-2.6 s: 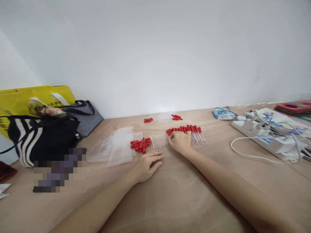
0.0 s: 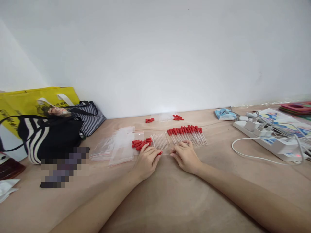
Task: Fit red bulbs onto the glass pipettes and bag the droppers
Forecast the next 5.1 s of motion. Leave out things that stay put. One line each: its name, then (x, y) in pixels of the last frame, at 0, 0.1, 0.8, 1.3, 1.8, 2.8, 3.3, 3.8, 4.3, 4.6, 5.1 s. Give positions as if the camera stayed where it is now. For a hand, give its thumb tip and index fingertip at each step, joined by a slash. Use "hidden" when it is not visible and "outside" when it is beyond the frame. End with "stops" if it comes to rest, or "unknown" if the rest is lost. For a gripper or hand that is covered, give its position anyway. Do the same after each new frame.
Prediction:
clear glass pipette: (167, 153) (166, 153) (166, 156) (167, 159) (167, 156) (172, 137) (172, 138) stops
red rubber bulb: (159, 153) (159, 153) (159, 156) (161, 159) (159, 153) (169, 132) stops
red rubber bulb: hidden hidden hidden hidden hidden hidden hidden (148, 138) (153, 147) (157, 157) (158, 156)
left hand: (160, 155)/(163, 154) (160, 155)/(163, 154) (161, 156)/(162, 158) (164, 160)/(164, 162) (159, 155)/(161, 149) (159, 157)/(160, 159) (150, 138)/(151, 140) (148, 138)/(151, 140) (152, 147)/(157, 148) (152, 162)/(155, 162) (158, 156)/(159, 157)
right hand: (173, 153)/(172, 155) (172, 155)/(171, 156) (174, 155)/(170, 158) (172, 157)/(169, 160) (172, 157)/(171, 157) (171, 137)/(173, 138) (170, 137)/(171, 139) (174, 154)/(175, 155) (171, 154)/(173, 155) (172, 155)/(173, 154) (172, 153)/(172, 154)

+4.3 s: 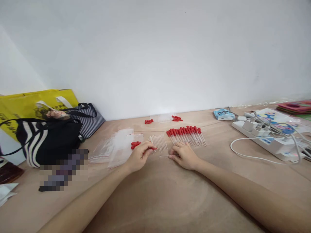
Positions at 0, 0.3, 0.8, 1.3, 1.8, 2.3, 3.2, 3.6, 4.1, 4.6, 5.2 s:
clear glass pipette: (165, 156) (165, 157) (165, 155) (164, 155) (164, 159) (164, 160) (168, 146) (168, 139) hidden hidden (169, 141)
red rubber bulb: (153, 149) (156, 159) (157, 158) (156, 155) (156, 160) (157, 162) (163, 139) (165, 134) stops
left hand: (151, 148)/(156, 149) (151, 164)/(155, 164) (157, 158)/(159, 158) (156, 156)/(160, 154) (159, 160)/(159, 162) (160, 162)/(160, 165) (155, 156)/(152, 143) (157, 160)/(158, 161) (157, 159)/(157, 162) (150, 142)/(152, 142) (153, 154)/(156, 154)
right hand: (170, 156)/(173, 156) (171, 157)/(173, 156) (172, 154)/(171, 155) (171, 155)/(171, 158) (171, 157)/(170, 160) (173, 159)/(168, 162) (172, 150)/(171, 151) (168, 138)/(169, 142) (166, 141)/(167, 143) (166, 140)/(168, 144) (176, 159)/(179, 159)

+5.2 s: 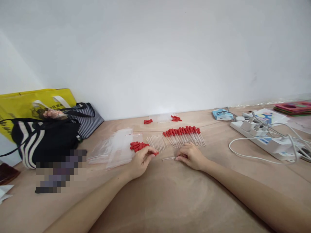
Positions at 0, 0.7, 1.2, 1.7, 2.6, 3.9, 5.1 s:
clear glass pipette: (169, 159) (167, 159) (167, 156) (164, 157) (164, 163) (169, 140) hidden
red rubber bulb: (154, 153) (157, 161) (158, 157) (156, 157) (156, 165) (164, 134) hidden
left hand: (153, 154)/(156, 154) (159, 161)/(161, 163) (158, 159)/(162, 156) (158, 157)/(160, 159) (161, 165)/(163, 167) (159, 160)/(160, 162) (129, 141)/(130, 144)
right hand: (176, 159)/(178, 159) (172, 158)/(174, 159) (174, 154)/(175, 157) (170, 160)/(171, 162) (170, 162)/(169, 164) (179, 135)/(181, 133) (170, 149)/(172, 149)

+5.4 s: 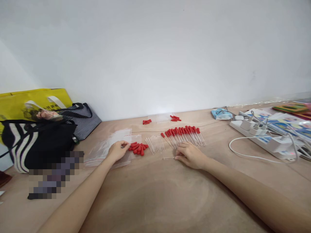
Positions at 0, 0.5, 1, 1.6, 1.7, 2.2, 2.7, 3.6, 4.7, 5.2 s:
clear glass pipette: (169, 158) (168, 157) (168, 156) (168, 153) (167, 154) (166, 156) (167, 159) (166, 159) (169, 140) hidden
red rubber bulb: (132, 145) (154, 148) (162, 161) (161, 155) (160, 155) (160, 157) (161, 160) (161, 159) (164, 135) (164, 135)
left hand: (130, 145)/(130, 146) (148, 148)/(149, 149) (165, 163)/(165, 158) (161, 156)/(163, 156) (161, 156)/(163, 157) (162, 158)/(163, 159) (163, 161)/(163, 163) (163, 160)/(165, 160) (157, 157)/(156, 159) (133, 143)/(133, 147)
right hand: (175, 158)/(179, 158) (174, 160)/(176, 158) (173, 159)/(176, 156) (173, 153)/(175, 155) (172, 155)/(174, 157) (173, 156)/(173, 159) (172, 158)/(173, 161) (171, 161)/(170, 162) (171, 140)/(173, 142) (163, 142)/(166, 145)

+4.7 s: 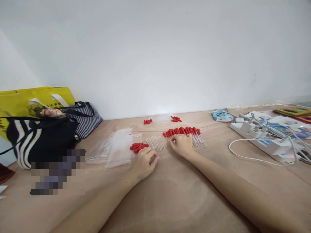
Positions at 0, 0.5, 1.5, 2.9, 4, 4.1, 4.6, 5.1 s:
clear glass pipette: hidden hidden (174, 147) (166, 160) stops
red rubber bulb: hidden hidden (134, 143) hidden (161, 161) (162, 161) stops
left hand: (157, 156)/(156, 159) (133, 143)/(134, 146) (140, 143)/(136, 143) (163, 162)/(163, 164) (163, 162)/(164, 163) (164, 162)/(165, 164) (165, 164)/(166, 167) (166, 164)/(165, 167)
right hand: (172, 140)/(173, 142) (163, 142)/(167, 145) (178, 151)/(181, 156) (169, 161)/(171, 161) (170, 160)/(171, 163) (170, 160)/(172, 164) (169, 163)/(170, 166) (167, 163)/(167, 167)

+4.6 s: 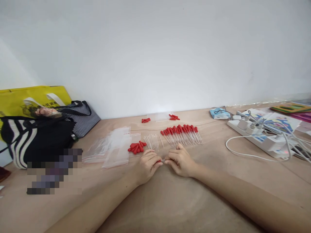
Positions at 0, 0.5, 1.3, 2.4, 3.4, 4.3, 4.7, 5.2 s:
clear glass pipette: (164, 161) (164, 161) (164, 160) (165, 139) hidden hidden hidden hidden
red rubber bulb: (159, 162) (159, 161) (157, 160) (162, 133) stops
red rubber bulb: hidden hidden hidden hidden (129, 144) (159, 159) (158, 156) (156, 157)
left hand: (162, 162)/(163, 165) (162, 162)/(162, 165) (159, 160)/(160, 163) (155, 157)/(157, 156) (136, 145)/(134, 146) (160, 159)/(162, 159) (159, 157)/(160, 159) (159, 157)/(160, 160)
right hand: (166, 161)/(167, 164) (164, 160)/(165, 165) (167, 160)/(168, 163) (165, 138)/(168, 138) (164, 139)/(166, 140) (174, 157)/(172, 157) (174, 157)/(170, 157) (171, 159)/(168, 160)

